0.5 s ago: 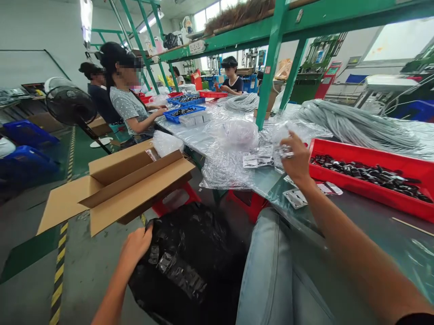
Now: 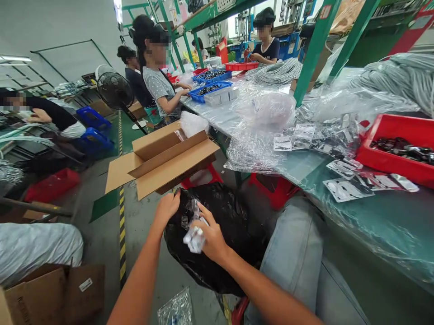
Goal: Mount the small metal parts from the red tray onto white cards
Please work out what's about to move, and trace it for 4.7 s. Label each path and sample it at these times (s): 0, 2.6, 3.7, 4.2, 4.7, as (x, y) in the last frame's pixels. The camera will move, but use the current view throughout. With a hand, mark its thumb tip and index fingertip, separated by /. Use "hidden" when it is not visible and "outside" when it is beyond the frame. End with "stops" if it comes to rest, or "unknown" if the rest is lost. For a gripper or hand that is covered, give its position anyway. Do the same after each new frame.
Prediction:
black trash bag: (214, 237) (223, 211) (212, 239) (218, 229) (216, 223)
bunch of empty blister packs: hidden (341, 124) (209, 236) hidden hidden
left hand: (179, 191)/(179, 203) (187, 192)/(180, 202) (182, 195)/(181, 209) (191, 193)/(188, 205) (188, 195)/(183, 206)
right hand: (202, 240)/(189, 234) (326, 133)/(317, 125) (206, 241)/(192, 229) (312, 189)/(300, 172) (259, 157)/(276, 133)

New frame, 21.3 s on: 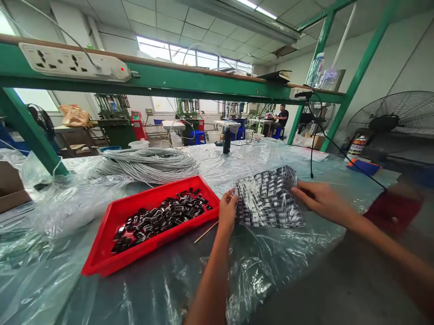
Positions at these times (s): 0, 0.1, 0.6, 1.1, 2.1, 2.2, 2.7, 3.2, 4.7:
clear plastic zip bag: (267, 199) (264, 198) (259, 171) (264, 160) (262, 132) (263, 133) (273, 143) (314, 130) (307, 193)
stack of white blister cards: (267, 200) (265, 200) (259, 178) (259, 180) (260, 211) (261, 212) (263, 214) (263, 216) (263, 209)
left hand: (237, 195)/(235, 191) (236, 195)/(234, 191) (236, 201)/(234, 193) (241, 208)/(239, 202) (250, 210)/(247, 199) (251, 208)/(247, 197) (253, 210)/(246, 199) (249, 208)/(247, 199) (177, 316)/(170, 293)
right hand: (290, 191)/(306, 202) (289, 189)/(304, 200) (256, 136)/(270, 138) (267, 114)/(273, 120) (279, 84)/(280, 93) (282, 79)/(282, 92) (283, 83)/(286, 96) (363, 94)/(360, 106) (214, 231)/(207, 235)

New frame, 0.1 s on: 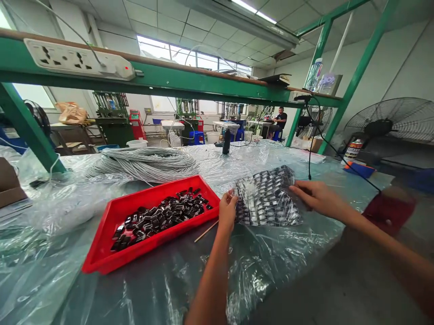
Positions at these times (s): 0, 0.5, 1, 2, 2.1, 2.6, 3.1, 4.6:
clear plastic zip bag: (266, 198) (261, 171) (265, 161) (264, 134) (265, 134) (274, 144) (314, 132) (308, 193)
stack of white blister cards: (266, 200) (261, 178) (260, 180) (261, 211) (262, 212) (263, 214) (264, 216) (263, 209)
left hand: (237, 195)/(236, 191) (237, 201)/(235, 193) (242, 208)/(240, 202) (251, 210)/(247, 199) (252, 208)/(248, 197) (254, 210)/(247, 199) (250, 208)/(248, 199) (179, 314)/(172, 291)
right hand: (290, 189)/(304, 200) (258, 137)/(272, 139) (269, 116)/(275, 122) (281, 86)/(282, 96) (284, 82)/(284, 94) (285, 86)/(287, 99) (361, 98)/(359, 109) (215, 231)/(209, 234)

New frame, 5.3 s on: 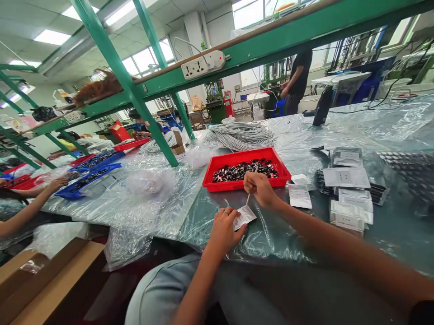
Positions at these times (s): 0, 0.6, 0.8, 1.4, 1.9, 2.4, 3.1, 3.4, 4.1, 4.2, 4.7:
thin wooden stick: (250, 192) (252, 181) (248, 188) (258, 188) (247, 190) (242, 197) (251, 193) (245, 197) (249, 179) (253, 186) (256, 220)
single white blister card: (243, 218) (245, 220) (245, 222) (244, 219) (241, 222) (241, 224) (240, 221) (240, 223) (241, 215) (236, 212) (226, 171)
left hand: (244, 225)/(241, 218) (250, 226)/(244, 218) (249, 224)/(244, 218) (245, 227)/(238, 212) (245, 228)/(239, 214) (246, 229)/(239, 217) (243, 230)/(236, 213) (243, 231)/(237, 219) (238, 227)/(233, 210) (232, 222)/(228, 204) (223, 173)/(221, 170)
right hand: (245, 172)/(257, 186) (235, 187)/(247, 198) (233, 196)/(247, 206) (237, 189)/(242, 204) (231, 191)/(237, 209) (230, 197)/(237, 211) (231, 195)/(237, 212) (224, 199)/(233, 214) (239, 194)/(253, 203) (248, 205)/(261, 206) (234, 176)/(228, 171)

